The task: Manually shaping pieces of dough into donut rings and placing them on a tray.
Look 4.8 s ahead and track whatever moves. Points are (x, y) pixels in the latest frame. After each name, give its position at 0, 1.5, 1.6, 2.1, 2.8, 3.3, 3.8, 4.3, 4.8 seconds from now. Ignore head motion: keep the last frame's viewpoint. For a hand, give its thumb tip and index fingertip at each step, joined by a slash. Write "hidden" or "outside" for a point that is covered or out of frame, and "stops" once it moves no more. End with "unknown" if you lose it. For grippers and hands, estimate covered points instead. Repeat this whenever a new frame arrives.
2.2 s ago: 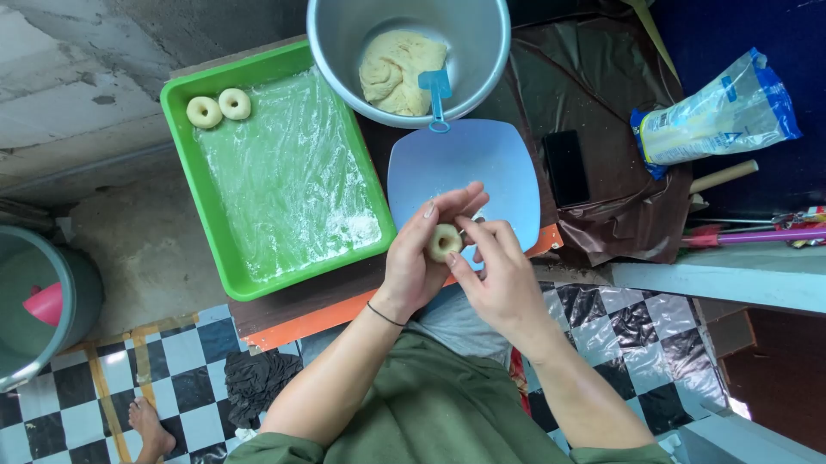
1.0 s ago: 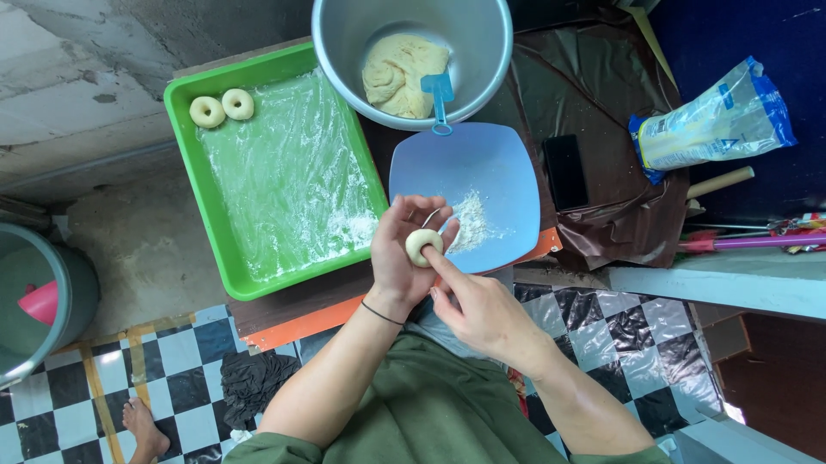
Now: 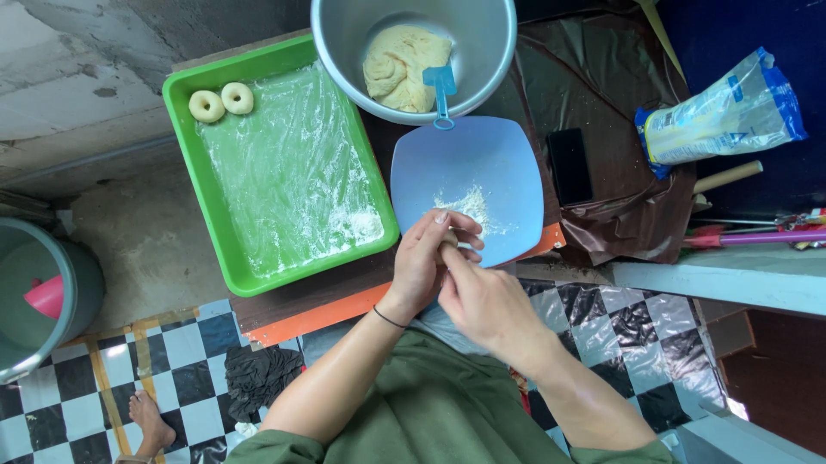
dough ring: (448, 240) (460, 265) (461, 276) (462, 281) (455, 301) (453, 277) (430, 243) (423, 236) (422, 246)
left hand: (444, 213)/(471, 225) (460, 268)/(461, 243) (459, 278)/(461, 249) (469, 296)/(465, 238) (444, 304)/(461, 248) (435, 272)/(453, 227) (409, 230)/(434, 197) (399, 225)/(423, 197) (400, 223)/(430, 196)
right hand: (445, 276)/(433, 253) (465, 267)/(471, 230) (464, 281)/(472, 241) (476, 292)/(474, 258) (474, 304)/(462, 270) (477, 280)/(463, 255) (451, 247)/(440, 215) (443, 240)/(428, 215) (443, 240)/(429, 215)

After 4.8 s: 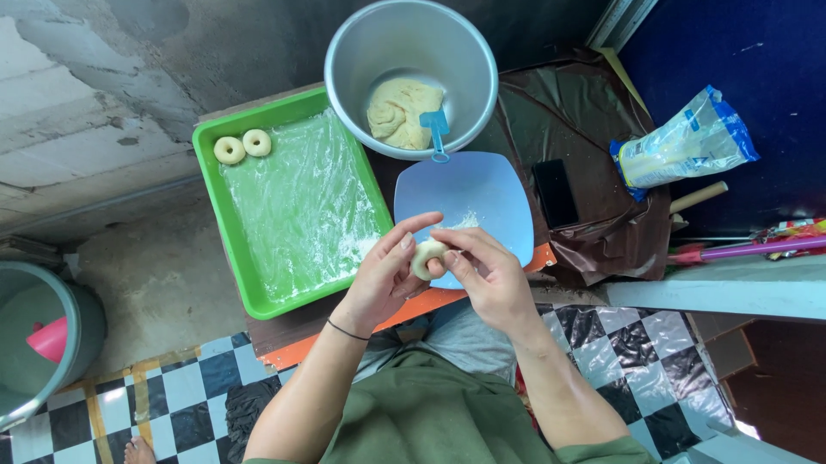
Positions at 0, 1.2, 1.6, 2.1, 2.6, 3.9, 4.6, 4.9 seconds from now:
dough ring: (430, 259) (437, 256) (438, 258) (405, 254) (407, 251) (417, 262) (376, 237) (309, 176)
left hand: (409, 241)/(434, 217) (413, 245)/(436, 232) (419, 255)/(440, 235) (385, 249)/(406, 219) (365, 223)/(386, 203) (388, 223)/(437, 220) (365, 214)/(389, 212) (290, 154)/(319, 146)
right hand: (449, 251)/(436, 230) (458, 253)/(445, 231) (462, 251)/(444, 233) (425, 250)/(408, 231) (415, 258)/(409, 235) (423, 271)/(423, 261) (378, 264)/(378, 247) (314, 195)/(318, 181)

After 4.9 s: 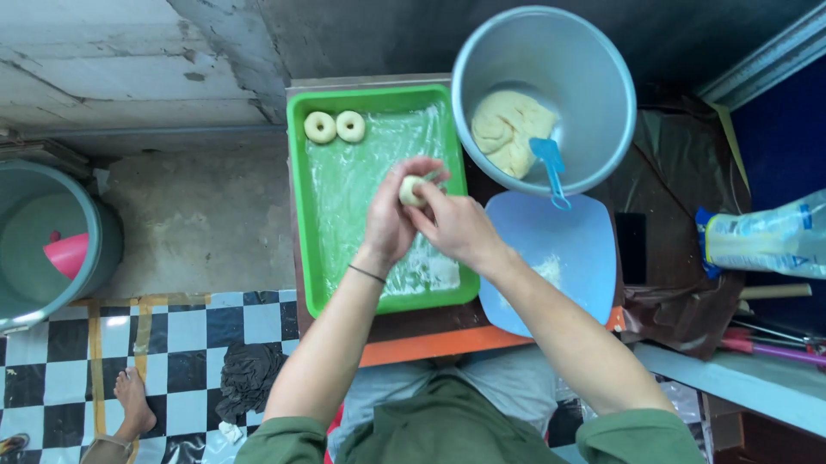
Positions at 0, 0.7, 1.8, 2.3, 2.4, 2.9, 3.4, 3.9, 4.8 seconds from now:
dough ring: (413, 191) (378, 121) (382, 127) stops
large lump of dough: (511, 130) (511, 130) (511, 130) (511, 130) (511, 130) (511, 130) (511, 130) (511, 130) (535, 147)
blue plastic spatula: (552, 169) (552, 169) (552, 169) (552, 169) (552, 169) (552, 169) (552, 169) (552, 169) (611, 109)
left hand: (401, 163)/(430, 160) (364, 153)/(351, 126) (396, 188)/(449, 173) (662, 286)/(656, 252) (703, 335)/(729, 300) (671, 348)/(676, 292) (640, 284)/(669, 244) (546, 166)/(559, 104) (540, 146)/(537, 117)
right hand: (411, 211)/(417, 196) (373, 144)/(378, 125) (396, 266)/(396, 214) (625, 299)/(640, 258) (703, 333)/(692, 265) (774, 436)/(768, 344) (667, 386)/(680, 291) (619, 207)/(619, 168) (612, 134)/(612, 129)

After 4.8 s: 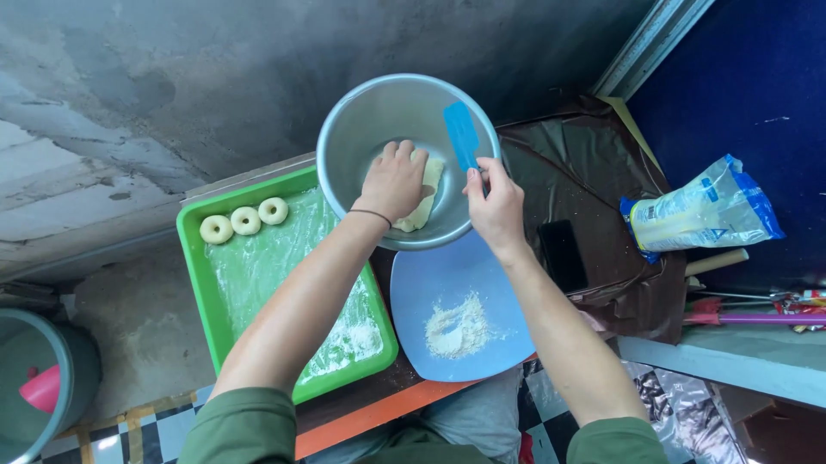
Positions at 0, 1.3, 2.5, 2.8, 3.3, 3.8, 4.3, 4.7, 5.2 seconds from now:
large lump of dough: (421, 193) (428, 161) (428, 203) (433, 210) (442, 215) (442, 221) (422, 208) (417, 213) (417, 213)
blue plastic spatula: (467, 148) (461, 153) (424, 111) (409, 114) (407, 123) (413, 124) (512, 103) (512, 153) (518, 272)
small piece of dough: hidden hidden hidden hidden (446, 154) (457, 159) (514, 149) (508, 197) (440, 292)
left hand: (427, 190)/(416, 165) (419, 101)/(425, 88) (442, 186)/(436, 114) (439, 195)/(413, 142) (463, 176)/(449, 169) (451, 176)/(445, 185) (419, 160)/(416, 153) (461, 182)/(457, 163) (438, 258)/(452, 253)
right hand: (471, 172)/(472, 167) (464, 178)/(460, 172) (420, 177)/(449, 101) (406, 167)/(422, 119) (431, 172)/(427, 144) (449, 170)/(439, 151) (499, 149)/(505, 128) (493, 195)/(506, 157) (505, 298)/(519, 250)

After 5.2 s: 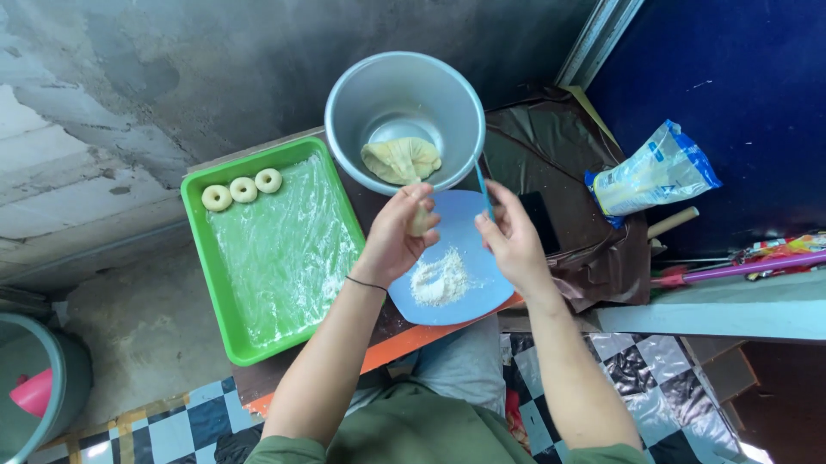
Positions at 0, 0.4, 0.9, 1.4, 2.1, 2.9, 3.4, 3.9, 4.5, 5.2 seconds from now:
blue plastic spatula: (484, 191) (474, 239) (448, 158) (432, 171) stops
small piece of dough: (421, 219) (430, 241) (407, 247) (409, 285) (400, 310) (381, 310) hidden hidden hidden hidden
left hand: (416, 187)/(429, 185) (436, 230)/(442, 215) (415, 243)/(414, 230) (434, 290)/(431, 272) (416, 312)/(416, 304) (375, 304)/(388, 255) (476, 343)/(494, 314) (454, 348)/(480, 312) (450, 348)/(461, 315) (427, 380)/(458, 315)
right hand: (476, 218)/(486, 179) (489, 267)/(483, 243) (466, 168)/(459, 157) (433, 303)/(418, 280) (484, 277)/(479, 267) (359, 260)/(351, 220) (479, 344)/(487, 272) (479, 402)/(484, 327) (425, 439)/(433, 358) (410, 458)/(422, 372)

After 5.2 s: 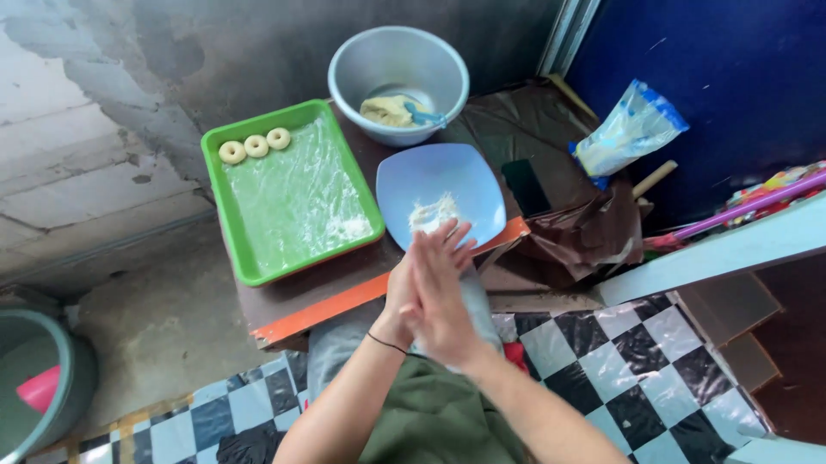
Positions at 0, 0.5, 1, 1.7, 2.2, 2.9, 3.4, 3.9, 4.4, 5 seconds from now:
small piece of dough: hidden hidden (453, 268) (463, 239) (480, 277) (489, 303) (512, 300) (536, 293) (524, 276) (469, 268)
left hand: (422, 264)/(451, 224) (447, 271)/(465, 239) (463, 262)/(468, 243) (466, 236)/(465, 230) (485, 291)/(478, 243) (504, 313)/(495, 276) (516, 304)/(505, 304) (547, 291)/(540, 279) (525, 274)/(520, 275) (464, 252)/(460, 264)
right hand: (406, 307)/(416, 239) (461, 284)/(477, 214) (479, 260)/(488, 213) (471, 246)/(481, 232) (498, 269)/(486, 264) (506, 295)/(509, 278) (523, 310)/(525, 293) (572, 288)/(562, 264) (556, 272)/(532, 278) (475, 268)/(468, 274)

